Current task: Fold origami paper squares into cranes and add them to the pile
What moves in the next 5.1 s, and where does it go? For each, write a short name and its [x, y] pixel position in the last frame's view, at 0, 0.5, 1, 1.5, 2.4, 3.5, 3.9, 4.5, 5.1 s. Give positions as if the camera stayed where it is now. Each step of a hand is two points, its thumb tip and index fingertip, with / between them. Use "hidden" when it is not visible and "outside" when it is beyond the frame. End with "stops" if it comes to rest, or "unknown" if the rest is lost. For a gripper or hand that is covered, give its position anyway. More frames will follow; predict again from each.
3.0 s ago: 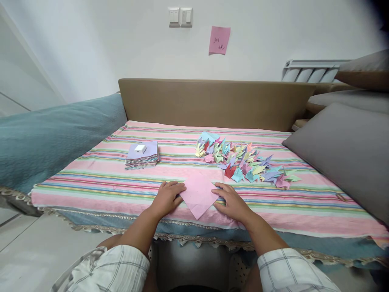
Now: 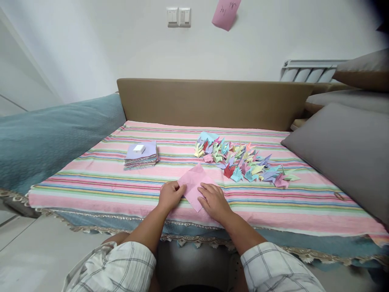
pink origami paper: [195, 186] [195, 187] [195, 186] [199, 192] [201, 192] [197, 194] [199, 193] stops
left hand: [185, 185]/[180, 196] [186, 187]/[182, 197] [192, 197]/[192, 192] [190, 201]/[194, 192] [196, 205]/[194, 192] [193, 202]/[194, 187] [189, 197]/[195, 189] stops
right hand: [199, 198]/[196, 188] [199, 196]/[197, 188] [199, 196]/[197, 188] [200, 196]/[199, 192] [204, 196]/[204, 196] [200, 200]/[197, 198] [201, 200]/[195, 196] [219, 179]/[214, 173] [216, 182]/[202, 183]

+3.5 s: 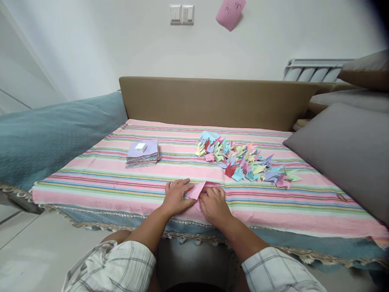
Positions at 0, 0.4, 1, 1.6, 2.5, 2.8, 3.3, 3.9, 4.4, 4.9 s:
left hand: [194, 201]/[195, 186] [189, 195]/[196, 188] [189, 195]/[196, 186] [190, 195]/[196, 187] [189, 196]/[196, 186] [190, 195]/[198, 187] [189, 200]/[198, 190] [192, 204]/[197, 198] [192, 201]/[199, 196] [190, 193]/[191, 188]
right hand: [201, 199]/[198, 197] [201, 199]/[195, 195] [220, 178]/[215, 172] [217, 181]/[203, 182] [212, 184]/[202, 185] [210, 186]/[200, 188] [206, 192]/[202, 192] [204, 194]/[202, 189] [204, 188]/[203, 189] [208, 188]/[206, 186]

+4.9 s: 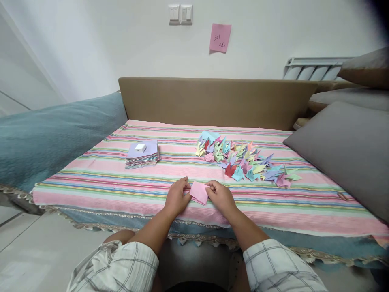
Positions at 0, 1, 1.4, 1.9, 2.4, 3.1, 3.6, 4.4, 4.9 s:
left hand: [190, 193]/[191, 188] [191, 192]/[193, 192] [194, 196]/[195, 197] [195, 198]/[198, 197] [201, 215]/[198, 199] [201, 195]/[200, 189] [205, 210]/[201, 193] [202, 205]/[203, 191] [204, 203]/[204, 192]
right hand: [208, 188]/[206, 186] [204, 194]/[202, 191] [205, 195]/[203, 190] [204, 195]/[201, 190] [205, 195]/[202, 190] [206, 195]/[204, 192] [205, 196]/[201, 191] [206, 195]/[202, 189] [208, 185]/[207, 187]

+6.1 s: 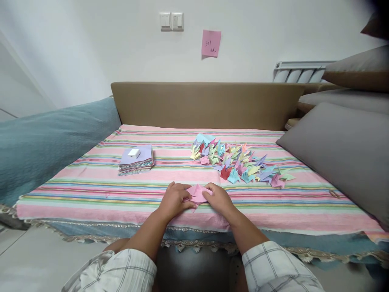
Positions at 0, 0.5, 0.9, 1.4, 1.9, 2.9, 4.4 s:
left hand: [198, 208]/[193, 200] [192, 191]/[191, 187] [193, 192]/[193, 189] [191, 191]/[197, 185] [197, 209]/[191, 201] [194, 202]/[197, 193] [185, 197]/[188, 191]

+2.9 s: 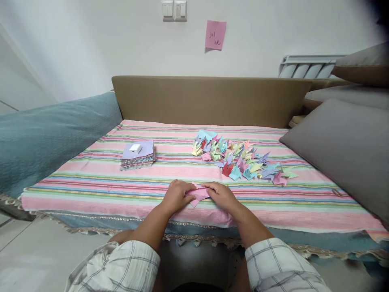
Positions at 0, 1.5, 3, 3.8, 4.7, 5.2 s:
left hand: [195, 198]/[198, 189] [186, 193]/[189, 187] [199, 201]/[203, 193] [199, 199]/[204, 198] [196, 218]/[203, 195] [187, 217]/[196, 194]
right hand: [208, 189]/[200, 185] [207, 191]/[200, 189] [206, 197]/[203, 197] [210, 194]/[211, 193] [193, 217]/[193, 191] [204, 218]/[202, 192]

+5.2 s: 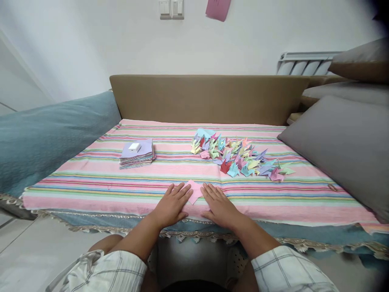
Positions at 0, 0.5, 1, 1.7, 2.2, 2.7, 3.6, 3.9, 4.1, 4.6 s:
pink origami paper: [194, 191] [196, 190] [197, 191] [193, 192] [193, 189] [192, 188] [188, 187] stops
left hand: [186, 214]/[194, 191] [185, 217]/[196, 196] [185, 217]/[196, 196] [189, 208]/[192, 192] [186, 195]/[192, 191] [187, 181]/[188, 182] [175, 184]/[182, 183] [175, 184]/[182, 179] [178, 183]/[183, 180] [183, 187]/[185, 188]
right hand: [203, 214]/[200, 189] [211, 218]/[200, 195] [219, 205]/[214, 191] [202, 204]/[197, 198] [199, 202]/[196, 195] [200, 187]/[198, 180] unknown

